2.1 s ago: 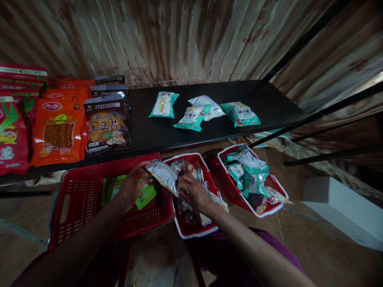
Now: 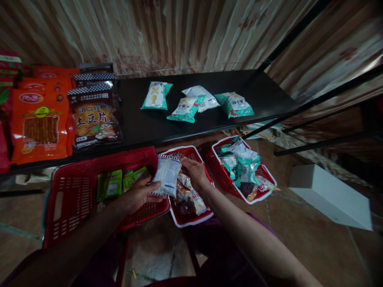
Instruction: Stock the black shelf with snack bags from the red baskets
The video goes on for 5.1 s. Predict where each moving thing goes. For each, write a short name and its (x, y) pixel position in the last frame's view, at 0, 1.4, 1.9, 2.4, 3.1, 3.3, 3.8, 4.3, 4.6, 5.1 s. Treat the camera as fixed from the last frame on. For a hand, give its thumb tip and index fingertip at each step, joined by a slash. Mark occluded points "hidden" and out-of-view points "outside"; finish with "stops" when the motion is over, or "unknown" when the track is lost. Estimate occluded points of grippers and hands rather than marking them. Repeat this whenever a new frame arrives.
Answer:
white and orange shrimp snack bag: (167, 175) (169, 174) (167, 169) (164, 168) (165, 175) (164, 176) (159, 178) (157, 178) (151, 177) (138, 171)
left hand: (161, 184)/(162, 180) (165, 190)/(160, 177) (167, 187)/(162, 172) (171, 190)/(170, 173) (148, 170)/(142, 165) (148, 168)/(143, 165) (146, 167)/(143, 164) (154, 171)/(154, 168) (149, 168)/(148, 165) (136, 160)/(139, 156)
right hand: (180, 160)/(180, 164) (181, 161)/(183, 159) (174, 167)/(175, 158) unknown

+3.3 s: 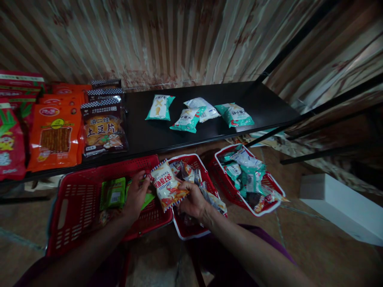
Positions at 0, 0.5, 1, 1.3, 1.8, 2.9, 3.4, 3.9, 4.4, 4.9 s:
white and orange shrimp snack bag: (167, 185) (162, 186) (161, 187) (156, 186) (145, 178) (164, 128) (152, 92) (140, 86) (134, 89) (133, 88)
teal and white snack bag with yellow picture: (160, 108) (160, 108) (160, 108) (160, 108) (160, 108) (186, 99) (187, 106) stops
teal and white snack bag: (187, 120) (187, 120) (187, 120) (187, 120) (187, 120) (212, 108) stops
mostly white snack bag: (202, 108) (202, 108) (202, 108) (202, 108) (202, 108) (222, 105) stops
left hand: (151, 177)/(146, 173) (150, 175)/(147, 173) (157, 180)/(158, 176) (152, 176)/(152, 173) (141, 169)/(143, 165) (155, 120)/(153, 120) (146, 90)/(139, 86) (146, 101)/(140, 94) (141, 101)/(135, 98) (141, 101)/(136, 94)
right hand: (180, 190)/(172, 181) (169, 189)/(165, 183) (166, 195)/(162, 181) (162, 195)/(158, 179) (160, 181)/(154, 170) (175, 112)/(174, 109) (159, 101)/(163, 89) (151, 95)/(151, 88) (143, 96)/(143, 92) (146, 97)/(148, 91)

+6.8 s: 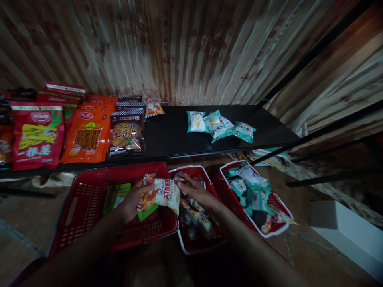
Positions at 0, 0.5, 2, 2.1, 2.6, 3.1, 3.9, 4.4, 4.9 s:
white and orange shrimp snack bag: (160, 194) (164, 188) (172, 192) (172, 192) (170, 192) (173, 189) (174, 189) (172, 189) (167, 185)
left hand: (156, 186)/(156, 174) (157, 185)/(159, 184) (170, 197)/(169, 191) (169, 197)/(168, 192) (168, 196)/(167, 191) (166, 197)/(167, 189) (168, 201)/(167, 193) (168, 200)/(167, 190) (165, 204)/(166, 189)
right hand: (178, 183)/(175, 176) (177, 176)/(175, 175) (186, 174)/(186, 175) (186, 173)/(185, 175) (176, 182)/(176, 181) (176, 180)/(174, 177) (175, 178)/(174, 178) (176, 179)/(178, 176) (174, 183)/(172, 181)

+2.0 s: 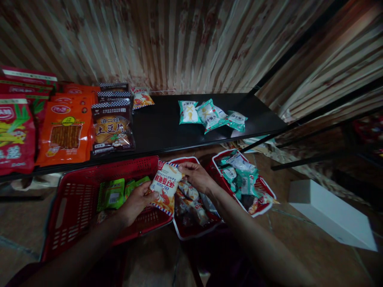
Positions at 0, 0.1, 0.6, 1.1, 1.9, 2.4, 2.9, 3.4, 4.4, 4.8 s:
white and orange shrimp snack bag: (165, 187) (165, 187) (163, 187) (166, 184) (167, 184) (166, 183) (161, 180) (165, 182) (154, 185) (155, 186)
left hand: (163, 193)/(163, 187) (162, 193)/(162, 187) (161, 193)/(160, 186) (159, 194)/(161, 185) (162, 197)/(160, 189) (161, 196)/(160, 185) (159, 200)/(160, 184) (162, 201)/(168, 192) (143, 173)/(144, 178) (141, 171)/(143, 176)
right hand: (179, 168)/(179, 169) (179, 167)/(178, 169) (169, 177)/(169, 176) (169, 174)/(167, 172) (168, 173)/(168, 172) (169, 173)/(172, 170) (167, 178)/(166, 175) (163, 185)/(161, 183) (163, 189)/(160, 180) (162, 196)/(160, 185)

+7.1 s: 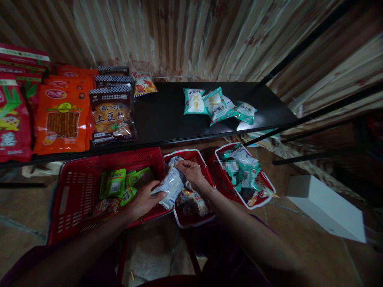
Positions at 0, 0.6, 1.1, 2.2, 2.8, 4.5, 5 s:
white and orange shrimp snack bag: (171, 185) (166, 179) (168, 181) (163, 174) (158, 176) (158, 183) (157, 179)
left hand: (165, 193)/(165, 185) (161, 182)/(160, 179) (162, 186)/(163, 184) (159, 184)/(152, 170) (162, 182)/(161, 175) (150, 169)/(156, 171) (145, 161)/(154, 162)
right hand: (176, 163)/(177, 170) (179, 166)/(180, 167) (180, 162)/(180, 164) (168, 175)/(167, 166) (169, 176)/(162, 169) (165, 189)/(158, 179) (164, 184)/(160, 175)

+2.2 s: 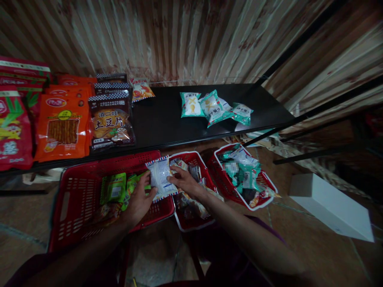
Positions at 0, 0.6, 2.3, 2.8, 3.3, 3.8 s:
white and orange shrimp snack bag: (162, 178) (156, 180) (156, 186) (155, 183) (166, 154) (147, 104)
left hand: (158, 187)/(151, 174) (161, 185)/(160, 178) (148, 173)/(155, 174) (143, 165)/(152, 166) (157, 154)/(150, 142) (151, 136)/(150, 118)
right hand: (167, 178)/(166, 170) (167, 179)/(160, 172) (164, 192)/(157, 183) (162, 187)/(159, 179) (169, 157)/(166, 151) (151, 110)/(153, 110)

